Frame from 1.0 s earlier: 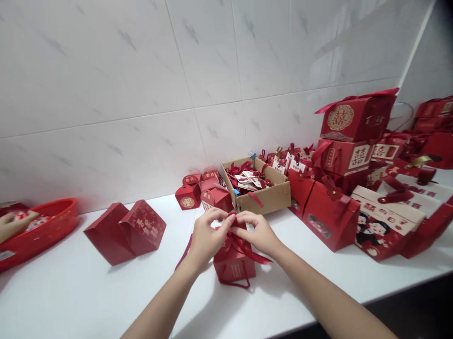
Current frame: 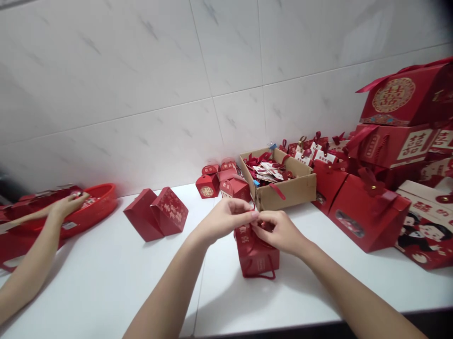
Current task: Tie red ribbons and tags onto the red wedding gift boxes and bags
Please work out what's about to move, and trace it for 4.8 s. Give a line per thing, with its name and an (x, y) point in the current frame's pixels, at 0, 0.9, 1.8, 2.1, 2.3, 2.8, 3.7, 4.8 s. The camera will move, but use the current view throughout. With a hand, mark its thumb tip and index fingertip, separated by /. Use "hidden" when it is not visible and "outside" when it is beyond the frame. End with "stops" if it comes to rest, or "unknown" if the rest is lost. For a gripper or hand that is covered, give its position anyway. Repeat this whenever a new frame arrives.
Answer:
red gift box with cord handles: (256, 250) (252, 252) (253, 251) (250, 250) (247, 249) (248, 246) (252, 241) (253, 240)
left hand: (260, 215)/(257, 223) (248, 224)/(247, 224) (242, 226)/(251, 225) (241, 219)/(243, 212) (240, 222)/(240, 222) (245, 224)/(247, 224) (246, 216)/(255, 218) (247, 216)/(256, 218)
right hand: (253, 228)/(248, 229) (251, 224)/(257, 222) (251, 226)/(251, 232) (244, 229)/(243, 237) (244, 228)/(241, 234) (250, 222)/(248, 233) (266, 225)/(270, 220) (261, 219)/(255, 214)

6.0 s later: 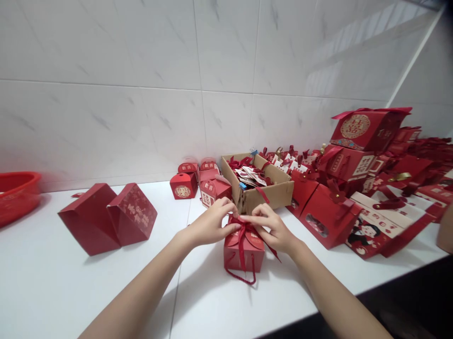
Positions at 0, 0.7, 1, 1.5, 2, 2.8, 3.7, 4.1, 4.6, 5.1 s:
red gift box with cord handles: (244, 248) (244, 247) (244, 249) (244, 249) (245, 248) (248, 253) (248, 254) (249, 256) stops
red satin ribbon: (243, 225) (245, 224) (245, 224) (244, 226) (248, 224) (250, 230) (249, 228) (252, 229) stops
left hand: (239, 224)/(237, 220) (246, 224)/(241, 231) (249, 222)/(240, 230) (250, 229)/(242, 227) (246, 218)/(234, 227) (257, 227)/(230, 229) (249, 217)/(234, 231) (256, 226)/(229, 228) (256, 231)/(230, 231) (247, 217)/(244, 230)
right hand: (256, 224)/(241, 219) (253, 221)/(253, 224) (251, 223)/(252, 226) (251, 215)/(262, 225) (247, 222)/(263, 227) (256, 209)/(267, 226) (259, 208)/(269, 223) (255, 214)/(267, 229) (262, 205)/(273, 221) (263, 206)/(268, 218)

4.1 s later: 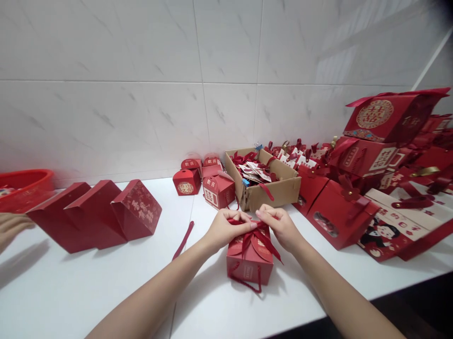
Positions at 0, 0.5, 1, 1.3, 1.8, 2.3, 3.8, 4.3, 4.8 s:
red gift box with cord handles: (250, 256) (251, 256) (251, 257) (251, 256) (252, 254) (256, 257) hidden (443, 44) (420, 58)
red satin ribbon: (253, 228) (255, 230) (253, 230) (251, 230) (251, 229) (256, 233) hidden (439, 4) (415, 25)
left hand: (258, 225)/(230, 227) (258, 230)/(231, 230) (248, 215)/(245, 229) (237, 204)/(235, 227) (237, 211)/(240, 232) (238, 215)/(238, 231) (253, 247)/(259, 225) (251, 249)/(255, 219) (252, 249)/(256, 218)
right hand: (257, 213)/(270, 228) (265, 203)/(277, 219) (266, 204)/(272, 217) (272, 200)/(270, 215) (272, 196)/(264, 208) (263, 291)/(267, 228) unknown

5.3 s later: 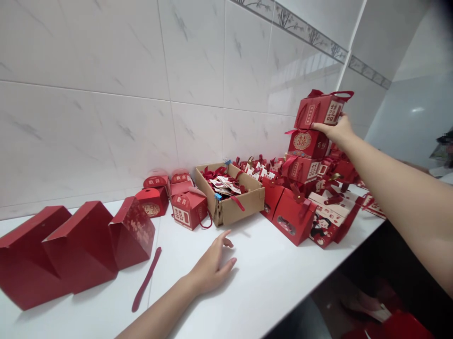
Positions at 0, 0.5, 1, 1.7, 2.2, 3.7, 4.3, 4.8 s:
red floral gift bag with gold characters: (132, 233) (132, 233) (132, 233) (132, 233) (132, 233) (206, 242) (214, 274) (214, 284)

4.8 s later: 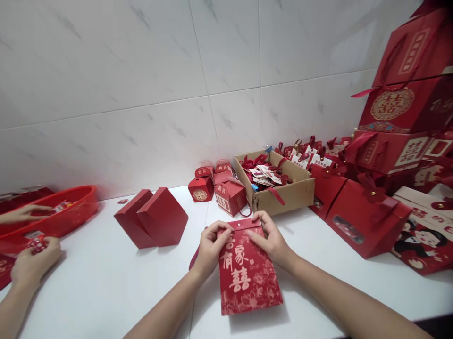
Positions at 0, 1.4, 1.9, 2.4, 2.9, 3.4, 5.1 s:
red floral gift bag with gold characters: (247, 267) (230, 241) (236, 244) (237, 239) (240, 237) (254, 215) (260, 204)
dark red handle strap: hidden hidden hidden hidden (274, 153) (245, 176) (334, 240)
left hand: (232, 228)/(232, 232) (232, 221)/(239, 227) (232, 225)/(241, 230) (234, 220)/(236, 223) (238, 217)/(239, 219) (248, 201)/(250, 203) unknown

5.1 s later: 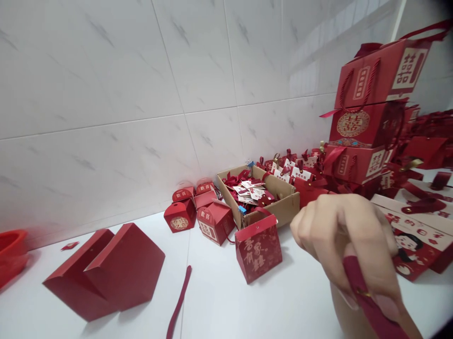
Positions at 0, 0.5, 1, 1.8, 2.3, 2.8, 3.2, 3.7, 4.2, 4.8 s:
red floral gift bag with gold characters: (259, 249) (259, 249) (259, 249) (259, 249) (259, 249) (260, 250) (261, 251) (255, 244) (259, 232) (256, 231)
dark red handle strap: (368, 303) (369, 299) (310, 286) (253, 317) (248, 275) (281, 241) (259, 224) (247, 213) (245, 197) (231, 200)
right hand: (366, 268)/(381, 296) (395, 271)/(383, 294) (298, 240)/(306, 259) (269, 226)/(271, 220) (283, 217)/(286, 216) (284, 231)/(282, 241) (263, 221)/(261, 228) (255, 212)/(252, 210) (257, 198)/(260, 191) (256, 195)/(262, 184)

